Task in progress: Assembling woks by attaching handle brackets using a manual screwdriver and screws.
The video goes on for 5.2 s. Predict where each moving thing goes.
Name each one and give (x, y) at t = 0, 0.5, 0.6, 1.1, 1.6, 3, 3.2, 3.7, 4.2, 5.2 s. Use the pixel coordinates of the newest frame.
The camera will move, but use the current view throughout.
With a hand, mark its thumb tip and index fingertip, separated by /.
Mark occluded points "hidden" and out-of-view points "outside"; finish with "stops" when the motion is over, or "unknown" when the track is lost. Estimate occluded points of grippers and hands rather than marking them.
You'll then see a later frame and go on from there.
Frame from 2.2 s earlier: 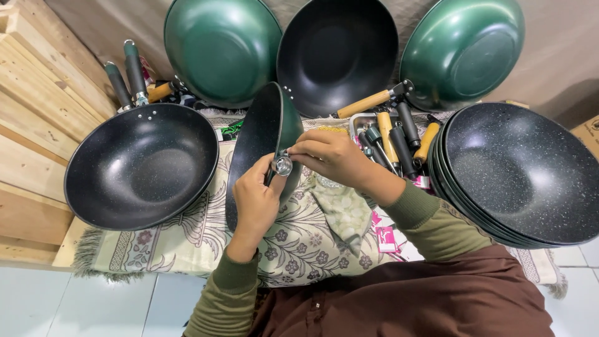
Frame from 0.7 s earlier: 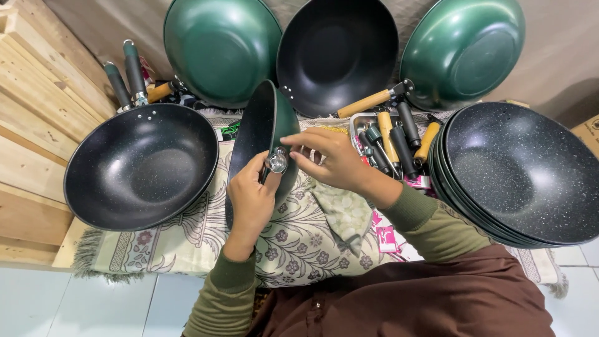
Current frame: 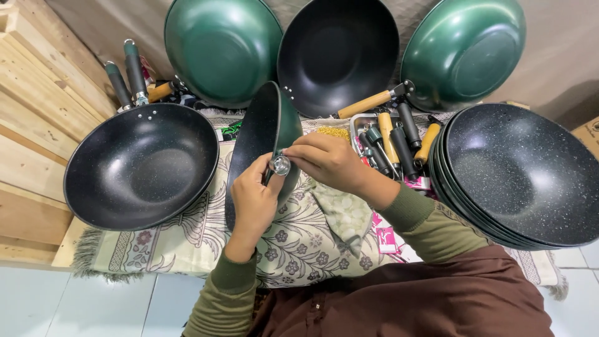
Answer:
left hand: (278, 161)/(283, 159) (280, 162)/(283, 159) (280, 161)/(281, 159) (279, 163)/(275, 153) (275, 163)/(272, 149) (274, 183)/(277, 188) (269, 182)/(259, 198) (265, 161)/(256, 180) (260, 157)/(250, 162) (258, 157)/(252, 163)
right hand: (290, 153)/(285, 153) (287, 155)/(287, 151) (286, 154)/(286, 149) (287, 152)/(285, 151) (286, 153)/(288, 148) (294, 149)/(289, 146) (301, 143)/(293, 136) (329, 161)/(328, 163) (330, 169)/(331, 164) (327, 173)/(328, 169)

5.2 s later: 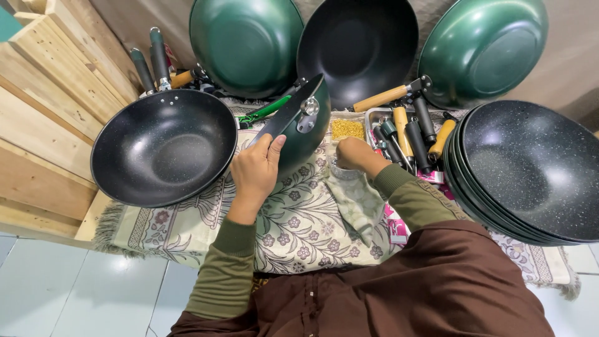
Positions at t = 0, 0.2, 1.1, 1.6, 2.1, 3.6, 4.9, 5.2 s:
green wok with black interior and metal bracket: (291, 129) (291, 128) (280, 139) (282, 140) (280, 139) (288, 139) (286, 130) (285, 129)
left hand: (280, 136)/(272, 144) (284, 140)/(275, 149) (300, 152)/(284, 173) (303, 157)/(287, 176) (295, 154)/(280, 175) (315, 152)/(318, 149) (302, 143)/(306, 142) (298, 141)/(304, 141)
right hand: (340, 164)/(341, 159) (339, 163)/(340, 159) (308, 130)/(309, 129) (314, 146)/(315, 144) (302, 143)/(307, 141) (323, 150)/(317, 142) (345, 161)/(342, 156) (346, 162)/(344, 159)

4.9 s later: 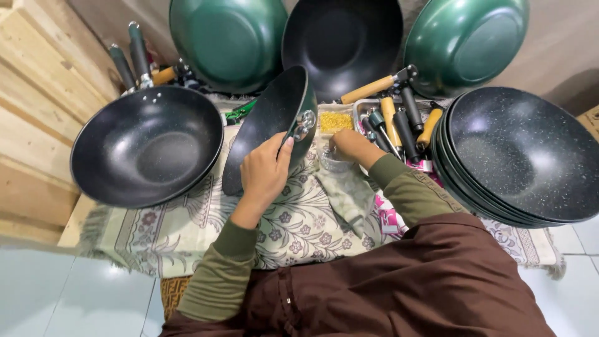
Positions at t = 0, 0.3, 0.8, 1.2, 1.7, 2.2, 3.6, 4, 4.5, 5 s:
right hand: (335, 156)/(331, 151) (336, 157)/(334, 155) (338, 155)/(338, 151) (335, 154)/(336, 150) (332, 156)/(335, 152) (324, 124)/(329, 123) (305, 132)/(308, 128) (301, 132)/(300, 126) stops

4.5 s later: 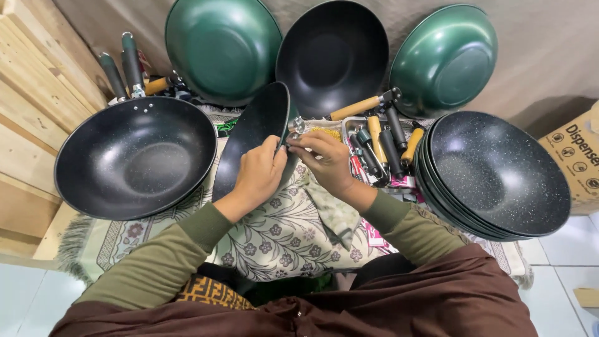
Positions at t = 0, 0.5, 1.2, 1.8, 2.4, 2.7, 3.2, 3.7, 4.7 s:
left hand: (282, 147)/(282, 151) (281, 148)/(283, 154) (270, 141)/(274, 147) (273, 145)/(277, 151) (285, 146)/(288, 153) (282, 150)/(285, 156) (275, 151)/(280, 159) (267, 145)/(273, 151) (265, 116)/(269, 123)
right hand: (292, 145)/(293, 141) (293, 145)/(294, 143) (284, 156)/(285, 145) (287, 140)/(284, 137) (293, 143)/(292, 140) (292, 146)/(291, 143) (288, 148)/(288, 146) (277, 144)/(277, 140) (273, 107)/(273, 105)

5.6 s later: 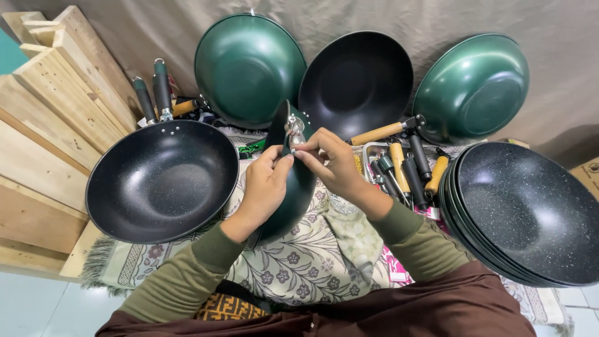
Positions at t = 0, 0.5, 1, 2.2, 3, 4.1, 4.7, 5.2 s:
green wok with black interior and metal bracket: (285, 178) (290, 180) (291, 184) (281, 183) (282, 185) (281, 181) (285, 181) (296, 183)
small clear plastic cup of screws: (343, 202) (343, 202) (343, 202) (343, 202) (343, 202) (325, 164) (310, 139) (310, 139)
left hand: (288, 157)/(295, 155) (296, 151)/(300, 143) (298, 138)/(288, 108) (289, 146)/(297, 116) (295, 148)/(302, 118) (281, 140)/(287, 113) (292, 140)/(299, 114) (333, 148)/(329, 125)
right hand: (297, 152)/(298, 147) (305, 143)/(306, 141) (305, 134)/(305, 134) (301, 144)/(300, 143) (304, 144)/(307, 142) (327, 163)/(334, 155) (321, 145)/(330, 125) (340, 194)/(340, 145)

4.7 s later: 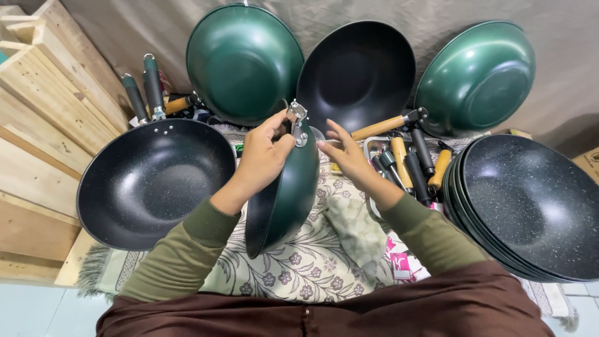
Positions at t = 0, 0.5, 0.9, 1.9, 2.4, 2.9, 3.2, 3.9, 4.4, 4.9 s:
green wok with black interior and metal bracket: (283, 184) (295, 186) (328, 214) (313, 217) stops
screwdriver with red and black handle: (377, 184) (377, 184) hidden hidden hidden (372, 174) (372, 171) (301, 194) stops
left hand: (289, 139)/(296, 111) (332, 146)/(327, 122) (312, 144)/(314, 128) (280, 157)/(275, 159) (298, 149)/(295, 143) (372, 179)/(370, 176) (371, 176)/(374, 168) (302, 183)/(310, 188) (301, 190)/(305, 193) (305, 189)/(304, 188)
right hand: (319, 143)/(328, 121) (341, 194)/(339, 144) (365, 155)/(348, 137) (346, 159)/(340, 151) (360, 143)/(359, 140) (370, 188)/(377, 186) (369, 183)/(387, 179) (297, 189)/(297, 196) stops

